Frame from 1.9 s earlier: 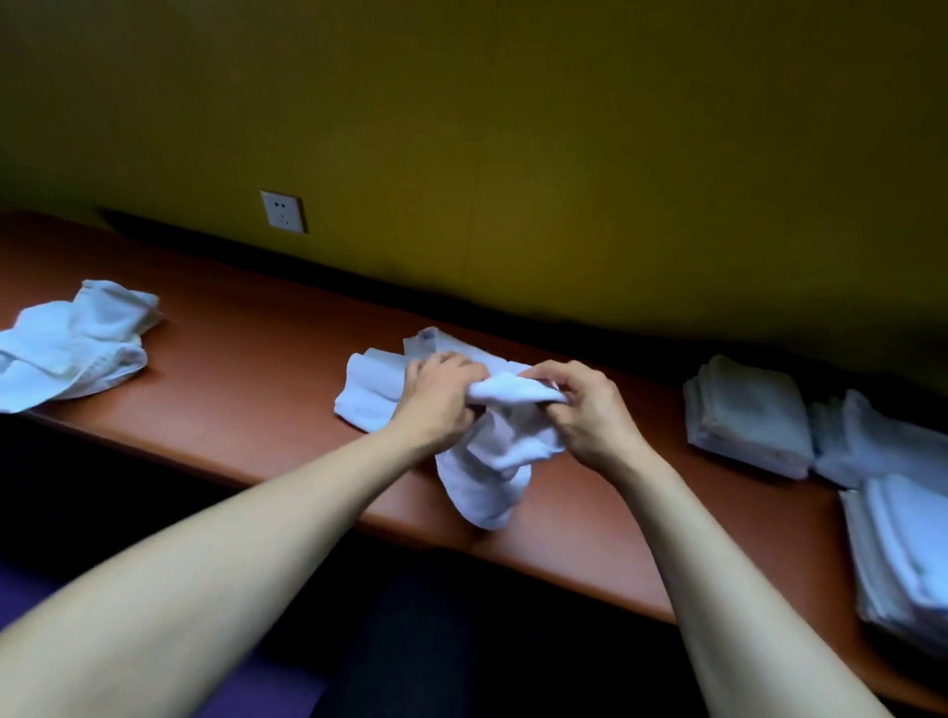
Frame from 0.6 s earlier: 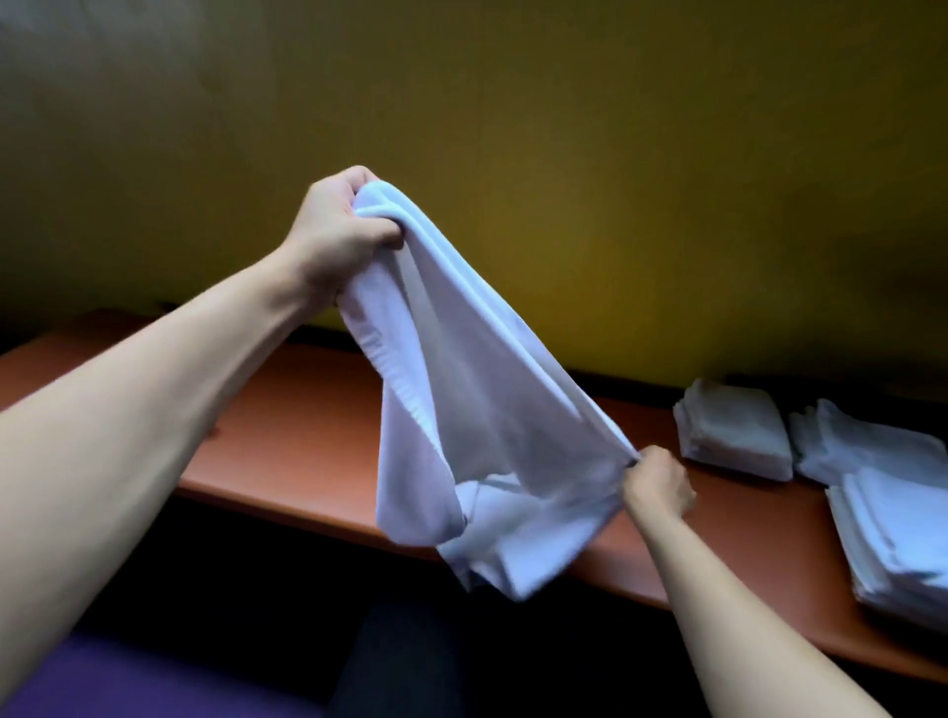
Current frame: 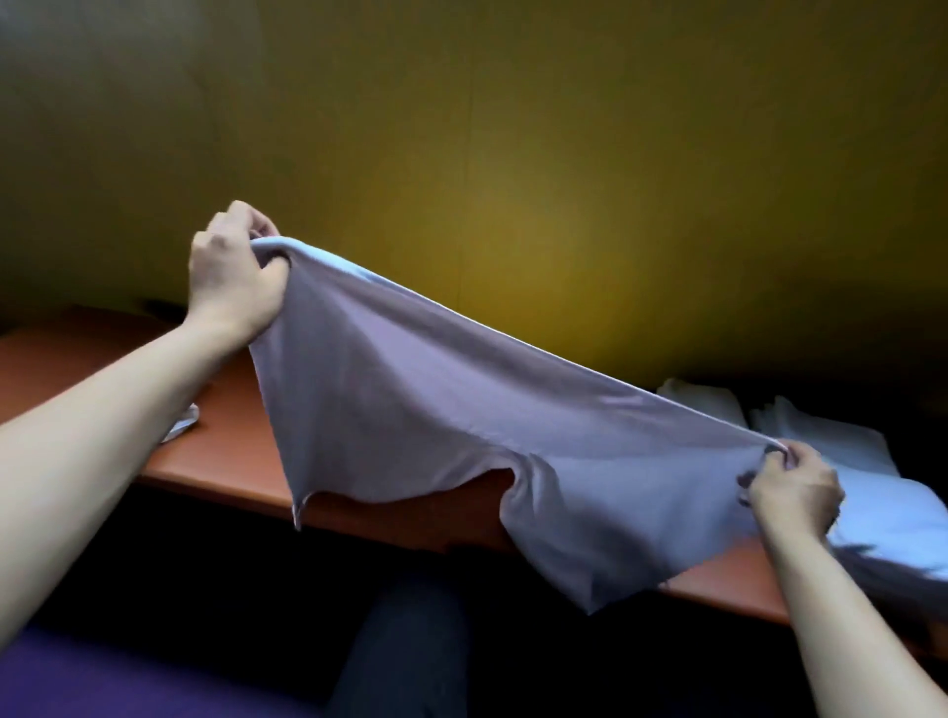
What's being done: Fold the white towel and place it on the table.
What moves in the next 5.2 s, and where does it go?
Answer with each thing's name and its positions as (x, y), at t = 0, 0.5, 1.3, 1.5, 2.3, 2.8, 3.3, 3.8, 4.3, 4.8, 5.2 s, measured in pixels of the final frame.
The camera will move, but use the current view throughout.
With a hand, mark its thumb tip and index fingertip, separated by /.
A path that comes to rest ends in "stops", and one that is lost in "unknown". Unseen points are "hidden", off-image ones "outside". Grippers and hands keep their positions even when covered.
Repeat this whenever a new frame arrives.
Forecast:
white towel with embossed lettering: (504, 422) (476, 424) (473, 444) (476, 448) (484, 461) (503, 472) (535, 476) (522, 463) (431, 452) (390, 471) (412, 464)
left hand: (270, 255)/(269, 245) (123, 217)/(124, 209) (308, 312)/(307, 304) (334, 315)/(330, 311) (621, 566)/(627, 551) (654, 582)/(660, 586) (698, 493)/(692, 506) (615, 506)/(622, 497) (385, 466)/(388, 480) (275, 499)/(272, 537) (283, 511)/(267, 510)
right hand: (773, 453)/(764, 453) (882, 312)/(879, 304) (655, 374)/(661, 375) (652, 381)/(656, 383) (690, 440)/(691, 428) (670, 449)/(671, 459) (715, 419)/(717, 422) (686, 375)/(685, 370) (485, 320)/(478, 325) (387, 352)/(386, 355) (488, 502)/(489, 506)

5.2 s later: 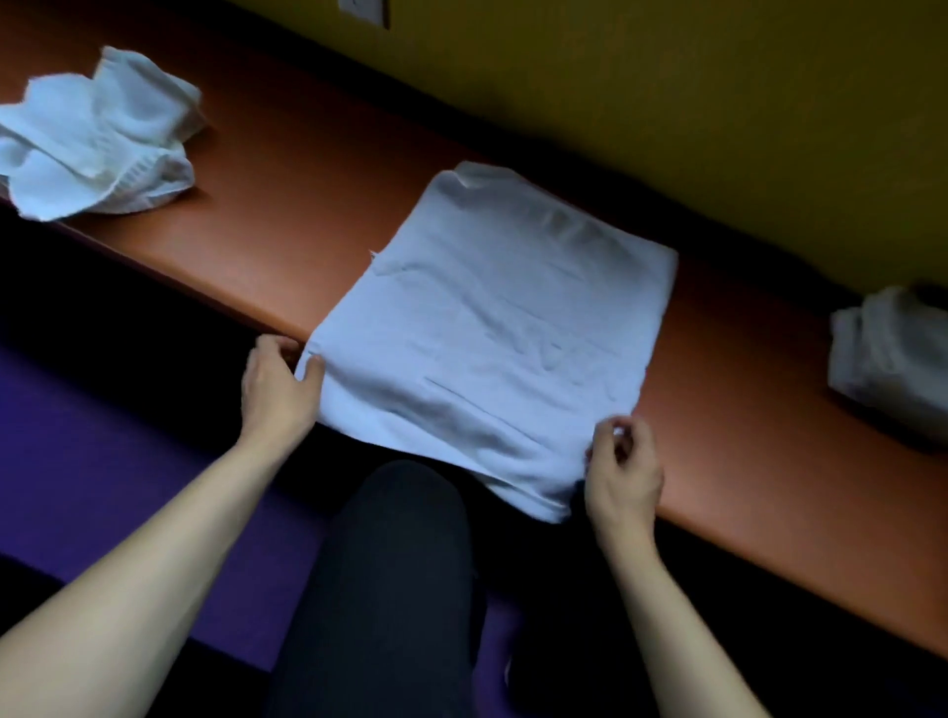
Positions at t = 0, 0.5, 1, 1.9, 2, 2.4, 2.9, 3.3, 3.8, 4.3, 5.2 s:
white towel with embossed lettering: (496, 333) (502, 334) (509, 332) (519, 339) (519, 341) (550, 352) (578, 438) (582, 410) (579, 398) (542, 361) (615, 386)
left hand: (319, 359)/(297, 351) (392, 400)/(402, 340) (398, 395)/(408, 333) (364, 377)/(363, 386) (351, 373)/(354, 383) (371, 396)/(359, 342) (381, 604)/(421, 482) (406, 439)/(428, 430) (459, 300)/(456, 279) (408, 245)/(391, 286) (605, 400)/(616, 357)
right hand: (602, 426)/(602, 432) (543, 545)/(555, 514) (571, 538)/(586, 558) (603, 528)/(619, 519) (615, 523)/(628, 513) (744, 520)/(742, 486) (833, 614)/(859, 565) (844, 470)/(848, 464) (766, 365)/(752, 366) (691, 272)/(690, 276) (755, 423)/(752, 441)

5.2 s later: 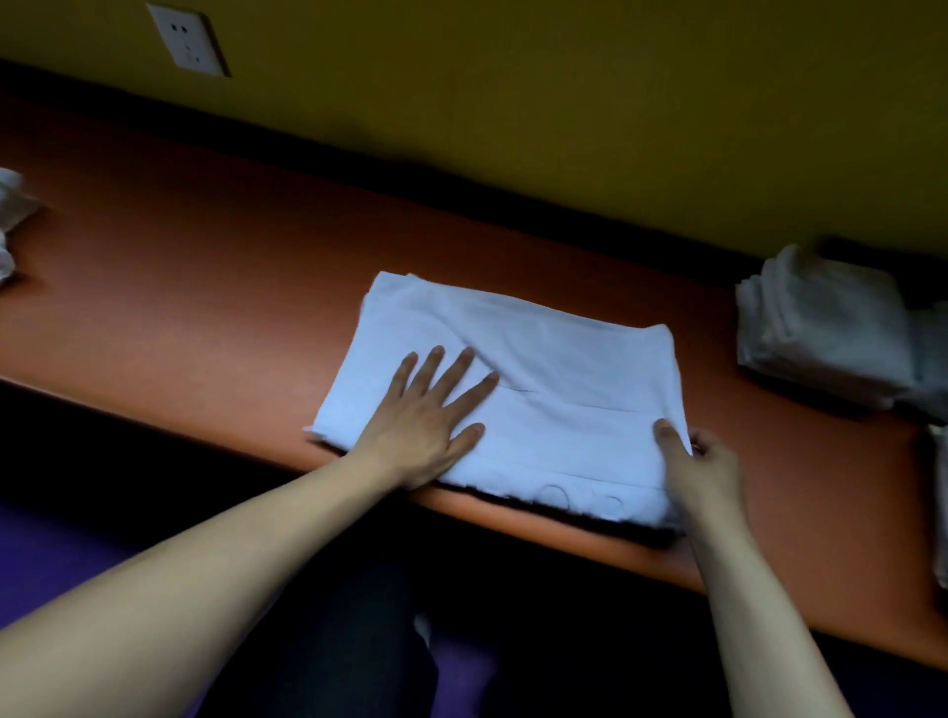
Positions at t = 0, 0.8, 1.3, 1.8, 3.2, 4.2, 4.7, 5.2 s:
white towel with embossed lettering: (515, 400) (481, 376) (497, 374) (497, 403) (607, 500) (607, 500) (630, 511) (707, 425)
stack of small folded off-white towels: (827, 326) (827, 326) (827, 326) (827, 326) (805, 321) (704, 417) (698, 412) (761, 330)
left hand: (479, 423)/(490, 371) (411, 385)/(417, 361) (438, 398)/(412, 362) (486, 424)/(444, 410) (843, 304)/(789, 313) (752, 477)/(653, 422) (706, 531)/(728, 441) (777, 414)/(778, 343)
right hand: (656, 419)/(664, 437) (479, 294)/(479, 303) (531, 391)/(568, 367) (577, 431)/(586, 425) (883, 341)/(871, 362) (844, 510)/(847, 504) (827, 516)/(898, 473) (878, 401)/(935, 372)

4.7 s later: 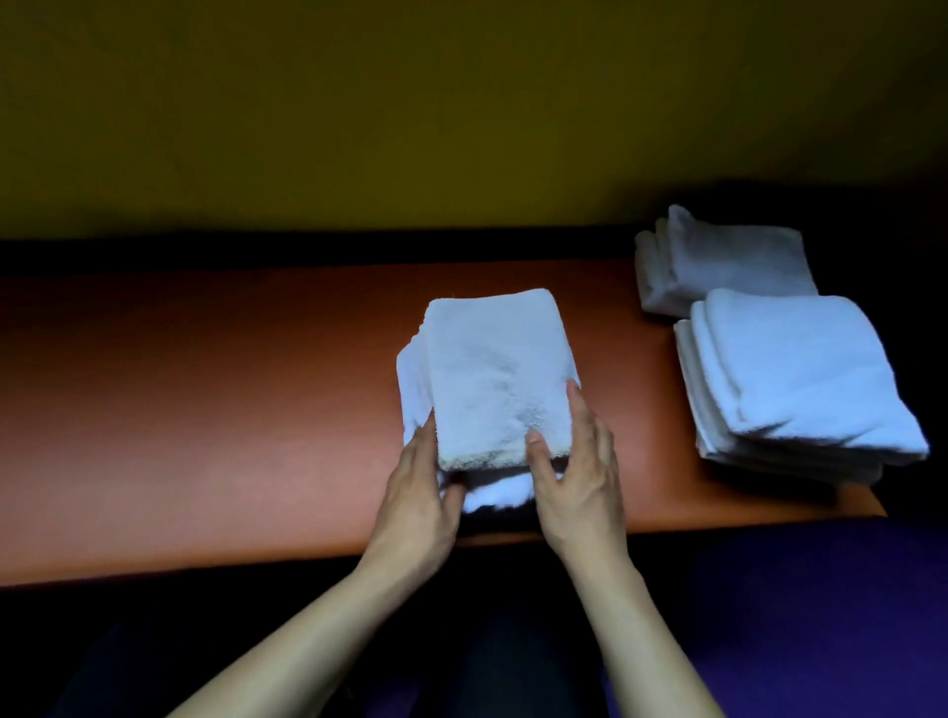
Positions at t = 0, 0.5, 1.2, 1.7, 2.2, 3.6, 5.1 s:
white towel with embossed lettering: (489, 486) (535, 383) (539, 356) (548, 355) stops
stack of small folded off-white towels: (496, 379) (552, 285) (562, 271) (557, 263) stops
left hand: (452, 484)/(447, 402) (516, 362)/(506, 302) (494, 362)/(496, 329) (338, 456)/(345, 418) (43, 488)/(47, 450) outside outside
right hand: (535, 436)/(575, 381) (586, 324)/(619, 288) (598, 323)/(617, 285) (407, 410)/(412, 356) (103, 447)/(98, 395) outside (39, 207)/outside

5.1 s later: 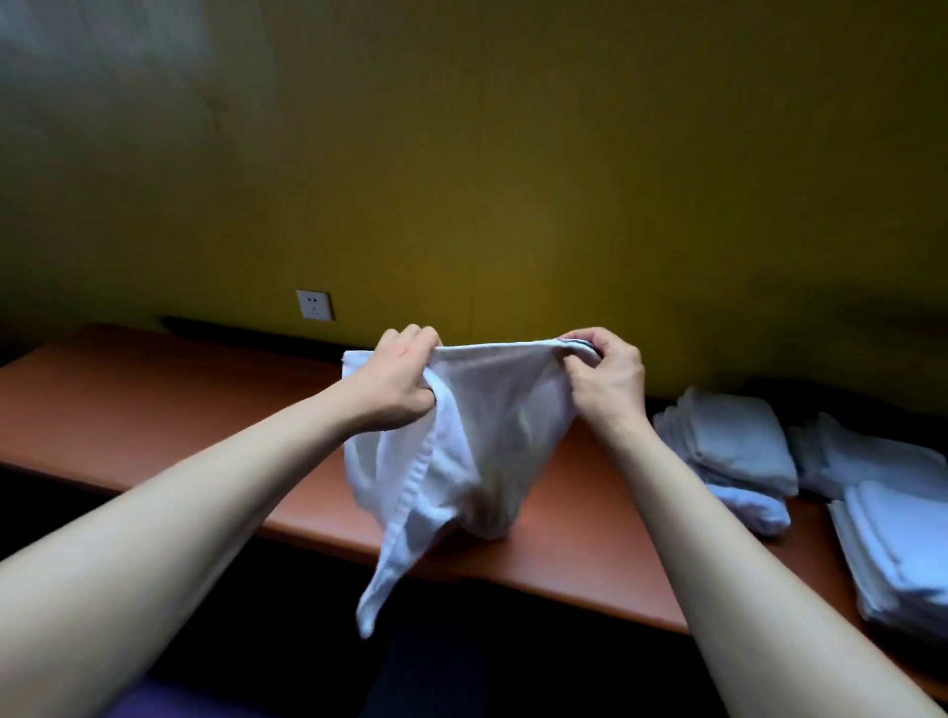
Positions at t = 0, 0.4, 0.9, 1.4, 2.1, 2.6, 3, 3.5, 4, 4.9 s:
white towel with faint stain: (459, 444) (475, 467) (466, 437) (456, 328) (471, 495) (404, 499) (422, 484) (434, 439) (456, 453) (487, 456)
left hand: (420, 383)/(427, 369) (485, 342)/(474, 309) (518, 206)/(531, 221) outside/(371, 25) (204, 290)/(213, 292) (68, 317)/(88, 320) (184, 344)/(194, 347) (283, 348)/(282, 374) (337, 378)/(311, 369) (610, 605)/(632, 596)
right hand: (567, 360)/(558, 348) (540, 306)/(550, 296) (516, 333)/(515, 339) (516, 305)/(537, 316) (810, 534)/(802, 530) (896, 428)/(890, 431) (723, 423)/(718, 424) (659, 405)/(656, 413) (626, 446)/(643, 421) (644, 448)/(647, 449)

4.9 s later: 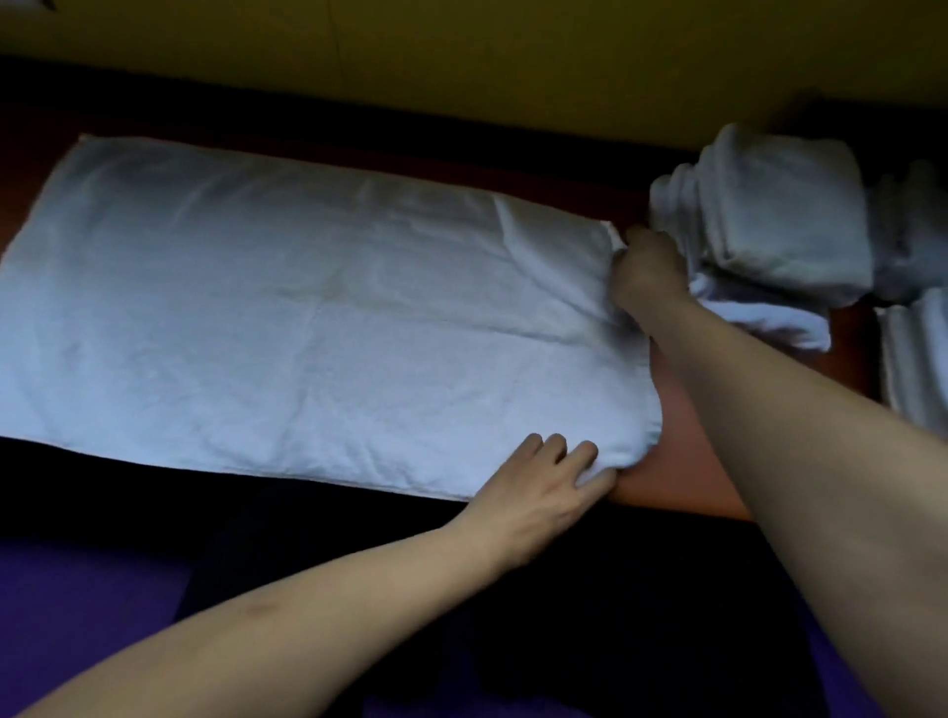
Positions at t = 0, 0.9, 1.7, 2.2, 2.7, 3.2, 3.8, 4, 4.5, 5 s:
white towel with faint stain: (326, 318) (473, 337) (272, 353) (227, 354) (270, 337) (273, 346) (281, 444) (283, 445) (312, 397) (347, 353)
left hand: (559, 493)/(590, 473) (763, 483)/(727, 459) (43, 396)/(136, 436) outside/(37, 440) (71, 420)/(30, 427) (73, 433)/(85, 439) (41, 551)/(34, 534) (56, 587)/(30, 532) (76, 369)/(88, 407) (188, 303)/(147, 266)
right hand: (630, 245)/(633, 244) (870, 116)/(849, 129) (340, 33)/(349, 57) (161, 67)/(164, 105) (381, 404)/(382, 405) (400, 482)/(420, 485) (559, 516)/(548, 516) (572, 520)/(572, 495) (530, 322)/(526, 331) (485, 254)/(495, 258)

